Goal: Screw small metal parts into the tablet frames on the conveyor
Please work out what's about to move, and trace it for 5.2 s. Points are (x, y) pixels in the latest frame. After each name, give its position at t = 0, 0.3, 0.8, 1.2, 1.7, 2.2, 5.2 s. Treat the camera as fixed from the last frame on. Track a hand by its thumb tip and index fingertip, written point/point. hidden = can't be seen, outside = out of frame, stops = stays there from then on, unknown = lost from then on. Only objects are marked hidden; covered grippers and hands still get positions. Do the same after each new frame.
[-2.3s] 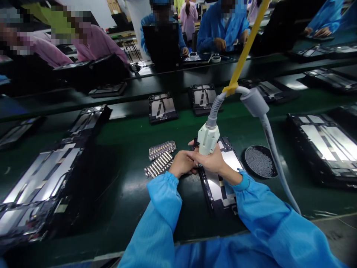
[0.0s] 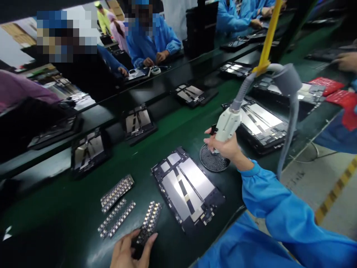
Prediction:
white hanging electric screwdriver: (228, 125) (221, 131) (219, 137) (218, 138) (166, 152) (157, 153) hidden
right hand: (202, 140)/(206, 134) (200, 146)/(202, 138) (200, 151)/(201, 144) (200, 152)/(201, 145) (147, 176)/(149, 167) (138, 177)/(140, 167) unknown

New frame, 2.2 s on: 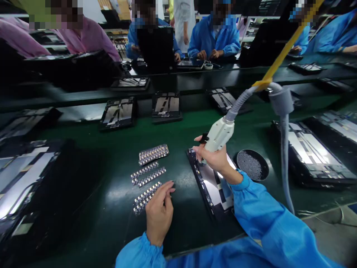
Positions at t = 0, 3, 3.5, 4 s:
white hanging electric screwdriver: (220, 135) hidden (232, 151) (297, 140)
black tablet frame with silver panels: (167, 106) hidden hidden (201, 174)

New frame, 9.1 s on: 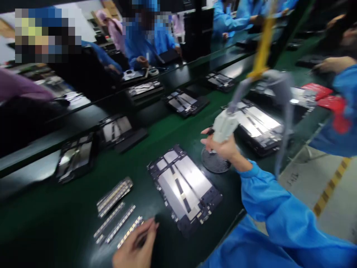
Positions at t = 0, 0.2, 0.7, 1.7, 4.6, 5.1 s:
white hanging electric screwdriver: (224, 127) (177, 132) (138, 155) (156, 148) (228, 131) (224, 127)
black tablet frame with silver panels: (184, 188) (184, 188) (184, 188) (184, 181) (153, 117) (153, 117)
left hand: (157, 221)/(154, 218) (162, 207)/(165, 202) (141, 219)/(145, 206) (183, 224)/(185, 210) (158, 212)/(153, 197) (156, 193)/(156, 192)
right hand: (202, 140)/(205, 133) (149, 162)/(153, 151) (119, 184)/(124, 173) (127, 178)/(133, 165) (209, 143)/(211, 136) (185, 153)/(185, 143)

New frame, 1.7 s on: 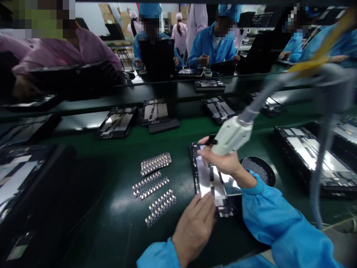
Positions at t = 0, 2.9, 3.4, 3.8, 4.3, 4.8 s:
white hanging electric screwdriver: (231, 136) (287, 149) (315, 141) (227, 134) (208, 138) (204, 140)
black tablet frame with silver panels: (216, 179) (192, 112) stops
left hand: (215, 216)/(219, 204) (192, 194)/(192, 179) (198, 177)/(194, 176) (196, 166)/(195, 168) (194, 168)/(194, 165) (195, 167)/(195, 165)
right hand: (197, 151)/(199, 143) (262, 153)/(263, 148) (253, 151)/(255, 142) (199, 152)/(199, 143) (186, 155)/(188, 152) (183, 157)/(185, 153)

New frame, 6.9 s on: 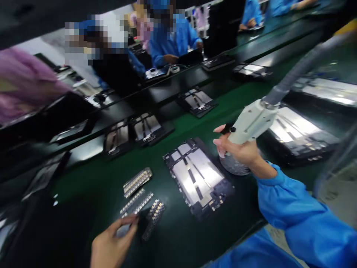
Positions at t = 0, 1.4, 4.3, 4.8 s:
white hanging electric screwdriver: (252, 123) (155, 155) hidden (233, 149)
black tablet frame with silver panels: (196, 177) (194, 177) (164, 118) (164, 118)
black tablet frame with silver panels: (117, 138) (117, 138) (124, 136) (109, 142)
left hand: (137, 224)/(135, 224) (203, 226)/(208, 209) (125, 154)/(129, 142) (97, 148)/(91, 140)
right hand: (211, 141)/(213, 133) (140, 173)/(144, 167) unknown

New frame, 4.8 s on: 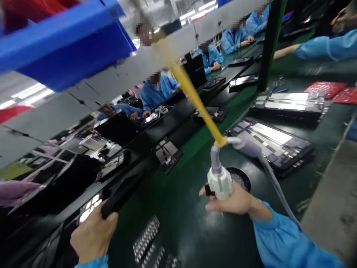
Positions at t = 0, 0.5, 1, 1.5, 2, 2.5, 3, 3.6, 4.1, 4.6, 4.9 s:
white hanging electric screwdriver: (220, 182) (242, 158) (235, 160) (244, 165) (187, 198) (177, 206) (177, 213) (234, 161) (233, 166) (228, 170) (232, 172)
black tablet frame with silver panels: (118, 197) (201, 232) (211, 223) (216, 228) stops
left hand: (108, 209)/(103, 202) outside/(227, 263) (205, 240)/(192, 226) (184, 248)/(184, 244) (191, 228)/(192, 230) (192, 224)/(190, 228) (171, 246)/(172, 248) outside unknown
right hand: (206, 209)/(201, 193) (223, 175)/(225, 167) (220, 175)/(222, 170) (215, 185)/(214, 175) (169, 237)/(169, 221) (164, 236)/(166, 229) (163, 245)/(167, 236) (213, 185)/(217, 177) (216, 183)/(216, 175) (214, 188)/(215, 179) (203, 198)/(202, 188)

